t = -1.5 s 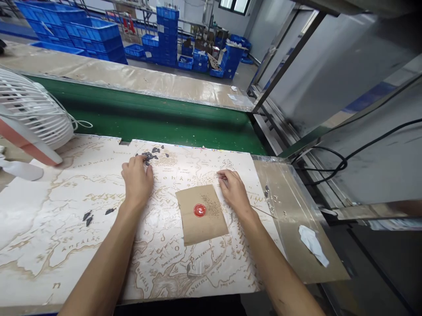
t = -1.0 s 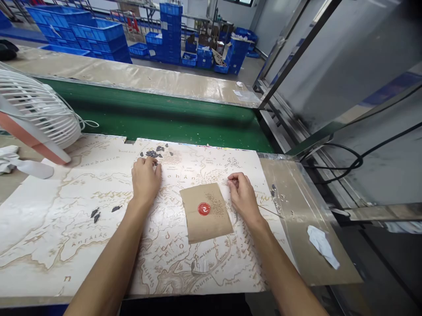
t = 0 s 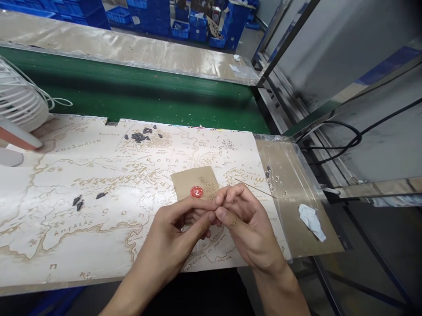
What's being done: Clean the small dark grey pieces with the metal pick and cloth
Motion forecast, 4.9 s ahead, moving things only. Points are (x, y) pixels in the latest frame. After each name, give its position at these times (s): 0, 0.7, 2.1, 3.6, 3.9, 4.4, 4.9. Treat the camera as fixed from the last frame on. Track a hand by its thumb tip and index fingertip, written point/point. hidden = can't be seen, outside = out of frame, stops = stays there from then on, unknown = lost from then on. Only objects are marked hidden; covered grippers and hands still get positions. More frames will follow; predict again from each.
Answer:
small dark grey piece: (214, 213) (208, 221) (199, 224) (204, 214) stops
left hand: (221, 214)/(220, 214) (212, 214)/(210, 226) (203, 222)/(199, 223) (206, 212)/(204, 210) stops
right hand: (218, 210)/(229, 206) (210, 223)/(218, 222) (208, 197)/(203, 202) (208, 209)/(224, 212) (207, 211)/(223, 214) (206, 211)/(222, 213) (207, 210)/(222, 209)

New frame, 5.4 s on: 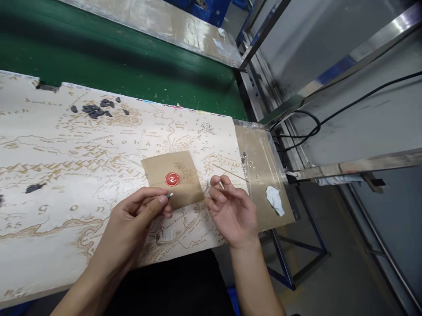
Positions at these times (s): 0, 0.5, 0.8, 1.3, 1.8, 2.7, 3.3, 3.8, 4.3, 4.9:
small dark grey piece: (169, 196) (169, 196) (176, 196) (177, 200) (174, 197) (169, 196) (165, 196) (96, 184) (44, 190) outside
left hand: (169, 196)/(168, 195) (164, 197)/(161, 194) (168, 197)/(164, 194) (168, 200)/(164, 199) (168, 198)/(164, 197) (163, 198)/(160, 197) (165, 196)/(163, 198) (106, 192)/(103, 188) unknown
right hand: (225, 186)/(227, 186) (261, 196)/(266, 200) (266, 214)/(271, 217) (269, 213)/(273, 207) (262, 208)/(268, 203) (245, 208)/(258, 206) (223, 179)/(233, 181) (203, 149)/(199, 148) (204, 148)/(202, 150) (156, 207)/(184, 191)

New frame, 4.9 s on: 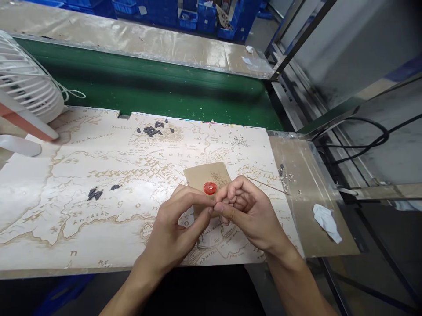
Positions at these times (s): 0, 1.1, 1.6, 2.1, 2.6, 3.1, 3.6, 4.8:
bunch of small dark grey pieces: (152, 131) (152, 131) (165, 126) (174, 147) (172, 157) (170, 162) stops
left hand: (211, 207)/(218, 206) (155, 138)/(156, 129) (176, 130)/(169, 116) (180, 143)/(176, 133) (176, 163)/(175, 152) (160, 173)/(156, 162) (159, 171)/(159, 171) (176, 188)/(178, 192)
right hand: (210, 211)/(231, 200) (236, 195)/(249, 203) (238, 197)/(247, 206) (243, 195)/(253, 205) (245, 195)/(255, 205) (239, 196)/(250, 206) (236, 195)/(247, 205) (222, 191)/(229, 197)

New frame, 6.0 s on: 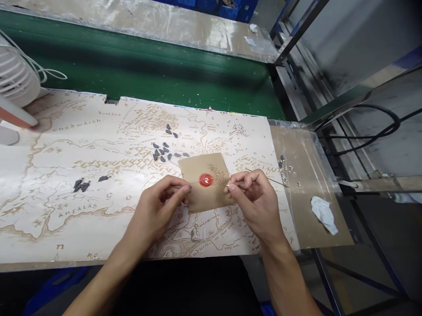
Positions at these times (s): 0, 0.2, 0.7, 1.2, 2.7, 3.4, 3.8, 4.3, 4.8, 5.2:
small dark grey piece: (190, 188) (209, 195) (214, 202) (214, 203) (109, 176) (98, 184) stops
left hand: (189, 187)/(189, 189) (212, 194)/(210, 195) (214, 200)/(216, 199) (215, 200)/(217, 201) (108, 179)/(109, 176) (206, 187)/(214, 188) (207, 190)/(209, 195) (211, 193)/(211, 198) (190, 180)/(193, 182) (155, 161)/(162, 159)
right hand: (231, 183)/(245, 189) (227, 191)/(244, 195) (221, 198)/(238, 203) (220, 199)/(236, 204) (227, 145)/(228, 139) (209, 190)/(230, 182) (209, 191)/(233, 188) (212, 193)/(231, 195) (216, 187)/(232, 191) (215, 181)/(224, 186)

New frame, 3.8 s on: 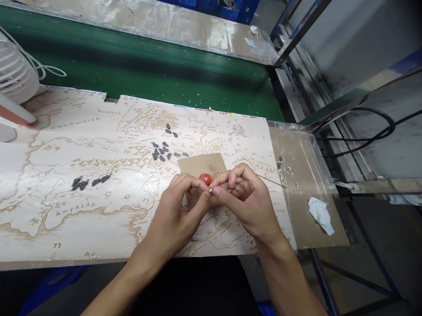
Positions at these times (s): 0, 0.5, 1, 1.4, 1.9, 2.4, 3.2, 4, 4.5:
small dark grey piece: hidden hidden hidden (160, 157) (160, 160) (173, 183) (210, 195) stops
left hand: (206, 190)/(209, 194) (210, 193)/(211, 198) (190, 180)/(193, 182) (155, 160)/(162, 159) (155, 163)/(162, 162) (169, 181)/(171, 183) (211, 193)/(211, 193) stops
right hand: (208, 191)/(232, 188) (211, 193)/(230, 195) (215, 186)/(232, 191) (215, 181)/(224, 186) (214, 183)/(220, 186) (224, 188)/(229, 190) (216, 194)/(238, 193) (213, 195)/(231, 198) (212, 195)/(232, 199)

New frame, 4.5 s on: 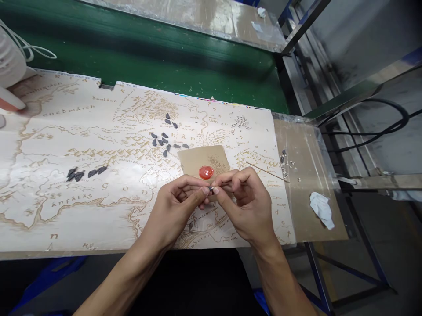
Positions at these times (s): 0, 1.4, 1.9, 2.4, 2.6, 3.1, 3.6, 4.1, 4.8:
small dark grey piece: (211, 190) (215, 187) (207, 193) (195, 193) (197, 194) (215, 194) (225, 196) (219, 210) (207, 201)
left hand: (215, 187)/(211, 188) (214, 187)/(211, 188) (208, 192)/(205, 191) (194, 190)/(194, 192) (196, 191)/(197, 194) (216, 189)/(217, 186) (231, 192)/(227, 204) (227, 201)/(219, 210) (214, 197)/(209, 199)
right hand: (214, 187)/(234, 192) (253, 182)/(267, 187) (296, 161)/(309, 166) (233, 143)/(234, 141) (232, 143)/(231, 142) (232, 157)/(247, 157) (226, 191)/(247, 195) (220, 201)/(239, 207) (215, 179)/(220, 183)

